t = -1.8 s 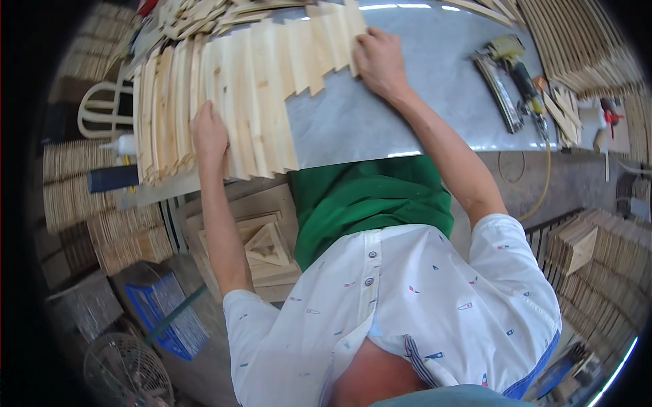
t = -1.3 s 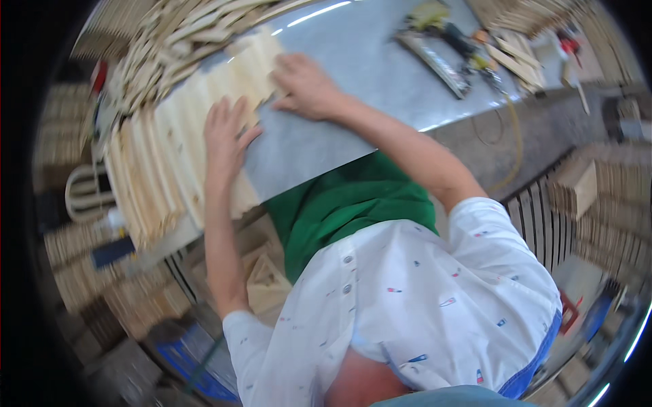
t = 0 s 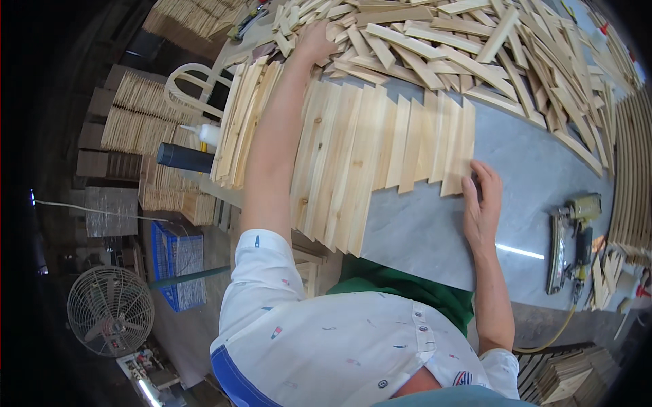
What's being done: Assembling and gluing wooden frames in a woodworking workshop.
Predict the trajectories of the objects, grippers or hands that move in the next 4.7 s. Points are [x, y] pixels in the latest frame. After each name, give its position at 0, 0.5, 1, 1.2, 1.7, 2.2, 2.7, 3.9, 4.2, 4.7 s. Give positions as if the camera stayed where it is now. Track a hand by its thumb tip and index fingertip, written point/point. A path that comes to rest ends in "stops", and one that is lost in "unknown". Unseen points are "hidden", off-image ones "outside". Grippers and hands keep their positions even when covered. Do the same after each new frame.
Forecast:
bunch of wooden slats: hidden hidden hidden hidden hidden [267, 16] [332, 94] [384, 261] [386, 259] [383, 267]
short orange-toned mitred slat: hidden hidden hidden hidden hidden hidden [377, 84] [439, 208] [422, 229] [422, 229]
long slat with dark knot hole: hidden hidden hidden hidden hidden hidden [340, 70] [386, 241] [392, 242] [407, 257]
left hand: [343, 45]/[331, 15] [341, 47]/[331, 22] [348, 35]/[345, 10] [348, 31]/[345, 9] [331, 25]/[341, 7] [277, 31]/[270, 13] [339, 133]/[344, 115] [389, 284]/[397, 251] [387, 278]/[390, 249] [392, 283]/[391, 249]
right hand: [463, 183]/[472, 165] [468, 185]/[472, 170] [467, 186]/[471, 171] [468, 185]/[472, 171] [468, 187]/[471, 173] [469, 177]/[471, 166] [449, 169]/[457, 146] [453, 194]/[460, 176] [419, 238]/[439, 205] [412, 237]/[418, 210]

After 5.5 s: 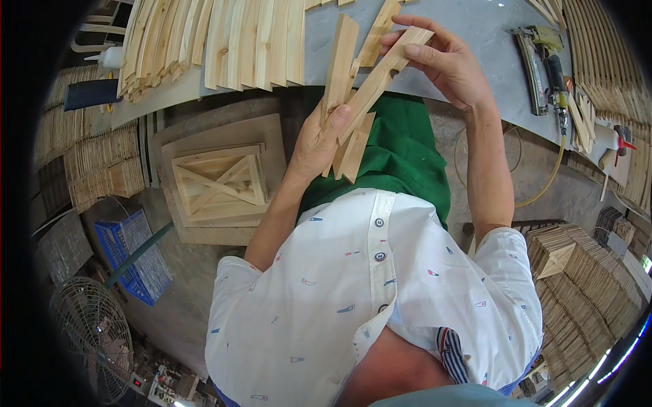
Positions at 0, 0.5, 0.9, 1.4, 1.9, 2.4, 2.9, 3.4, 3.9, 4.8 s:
bunch of wooden slats: [338, 97] [358, 132] [384, 140] [395, 148] [386, 138] [381, 122] [389, 134] [375, 144] [381, 145] [347, 143]
long slat with dark knot hole: [383, 77] [417, 71] [469, 74] [413, 5] outside hidden hidden hidden hidden hidden
short mitred slat with round knot: hidden hidden [413, 146] [426, 156] [417, 146] [406, 122] [411, 134] [417, 151] [413, 147] [455, 110]
left hand: [342, 108]/[349, 102] [361, 133]/[358, 101] [374, 152]/[395, 123] [393, 158]/[414, 138] [389, 150]/[410, 127] [375, 135]/[392, 109] [382, 144]/[400, 118] [393, 154]/[413, 137] [368, 168]/[389, 126] [359, 163]/[358, 117]
right hand: [408, 39]/[393, 22] [461, 23]/[453, 20] [480, 31]/[479, 34] outside outside unknown

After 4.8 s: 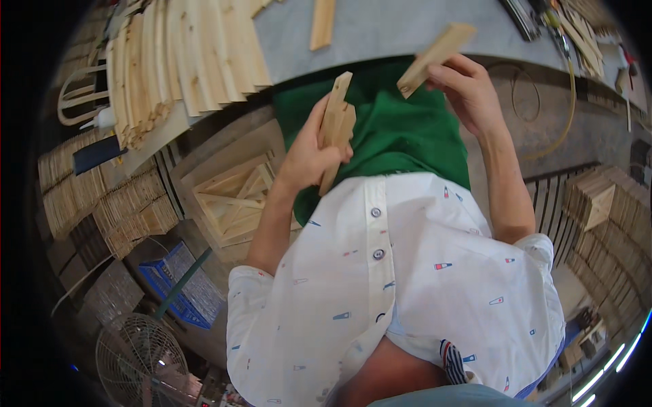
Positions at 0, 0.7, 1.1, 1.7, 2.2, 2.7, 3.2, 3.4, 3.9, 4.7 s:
bunch of wooden slats: [336, 127] [317, 9] [287, 53] [278, 58] [309, 28] [297, 36] [312, 32] [309, 33] [306, 35] [293, 45]
short mitred slat with round knot: [435, 60] [384, 11] [363, 20] [317, 29] stops
short plain mitred slat: hidden hidden hidden hidden [327, 11] [345, 16] stops
short pale mitred slat: hidden hidden hidden hidden hidden hidden [338, 11] [370, 8] [388, 5] [393, 17]
left hand: [351, 144]/[342, 98] [331, 26]/[294, 0] [303, 52]/[271, 37] [284, 26]/[284, 26] outside [282, 6]/[294, 2] outside [296, 1]/outside [295, 1]/outside [275, 15]/[292, 3]
right hand: [430, 68]/[416, 58] [381, 20]/[379, 4] [359, 19]/[355, 17] [315, 18]/outside [325, 25]/[325, 11] [349, 28]/[358, 1] [341, 30]/[348, 4] [369, 23]/[378, 0] [388, 8]/[383, 4] [396, 11]/outside

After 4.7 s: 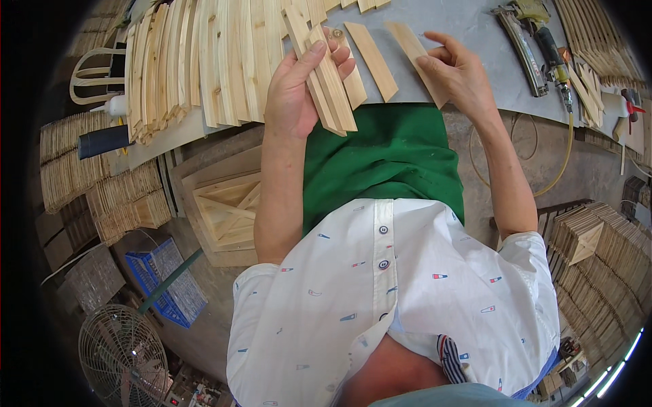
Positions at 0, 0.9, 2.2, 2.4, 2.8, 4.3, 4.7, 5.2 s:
bunch of wooden slats: [322, 76] [375, 62] outside outside hidden hidden hidden hidden
short orange-toned mitred slat: [329, 64] [329, 64] [329, 64] [329, 64] [329, 64] [327, 63] [314, 54] [314, 54]
short mitred slat with round knot: [348, 71] [348, 71] [348, 71] [348, 71] [348, 71] [347, 66] [332, 64] [332, 64]
short plain mitred slat: [371, 61] [371, 61] [371, 61] [371, 61] [371, 61] [362, 63] [353, 62] [353, 62]
short pale mitred slat: [418, 63] hidden [412, 52] [412, 52] [412, 52] [381, 58] [373, 53] [373, 53]
short mitred slat with streaky grain: hidden [398, 63] [447, 25] [450, 14] [440, 14] [393, 53] [384, 54] [384, 54]
left hand: [310, 44]/[326, 33] [371, 14]/[381, 6] outside outside unknown
right hand: [421, 57]/[419, 42] [398, 59]/[396, 57] [446, 41]/[439, 29] [445, 37]/[438, 25] [443, 38]/[435, 26] [398, 60]/[401, 58] [455, 45]/[459, 30] [581, 91]/[583, 81]

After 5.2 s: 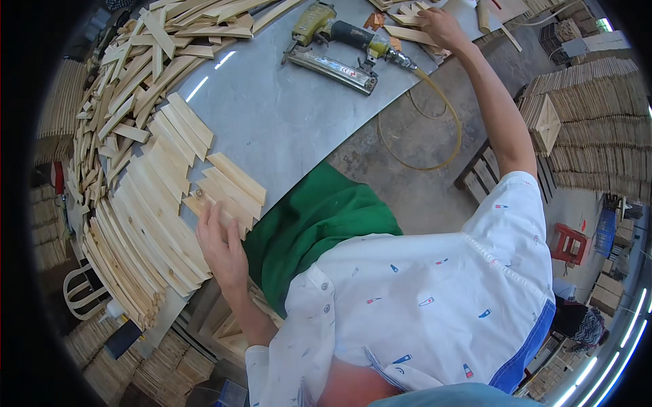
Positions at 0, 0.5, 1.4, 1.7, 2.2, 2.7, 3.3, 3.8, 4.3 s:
short yellowish mitred slat: hidden hidden [246, 143] [250, 137] [251, 163] [251, 164] [245, 178] stops
short light mitred slat: hidden hidden [273, 137] [282, 132] [270, 144] [261, 151] [254, 168] stops
left hand: [229, 222]/[216, 204] [230, 225]/[216, 207] [268, 163]/[242, 147] [274, 151]/[257, 146] [256, 181]/[231, 170] [249, 226]/[225, 208] [250, 239]/[222, 219] [289, 218]/[273, 187] [293, 217]/[273, 195]
right hand: [423, 26]/[419, 15] [418, 34]/[412, 25] [266, 143]/[267, 121] [274, 138]/[276, 106] [272, 135]/[272, 124] [264, 151]/[258, 131] [258, 166]/[250, 146] [407, 25]/[416, 17] [473, 13]/[472, 4]

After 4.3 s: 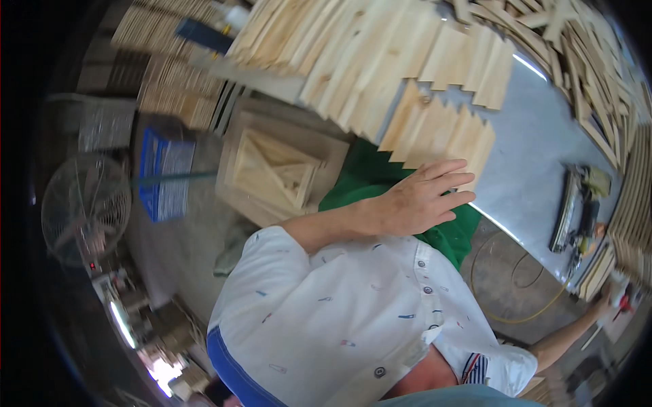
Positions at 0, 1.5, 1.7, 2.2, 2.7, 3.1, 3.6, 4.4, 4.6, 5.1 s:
white glue bottle with red nozzle: [616, 290] [447, 37] [375, 20] [357, 35] [355, 42] [360, 33] outside [384, 18] [382, 27] [374, 26]
left hand: [449, 211]/[473, 192] [345, 126]/[332, 99] [318, 106]/[309, 85] [330, 106]/[321, 88] unknown
right hand: [609, 304]/[616, 300] [455, 31]/[436, 20] [367, 1]/outside [340, 21]/[354, 17] [339, 30]/[353, 24] [345, 19]/[358, 13] outside outside [370, 5]/[381, 1] [363, 9]/[371, 4]

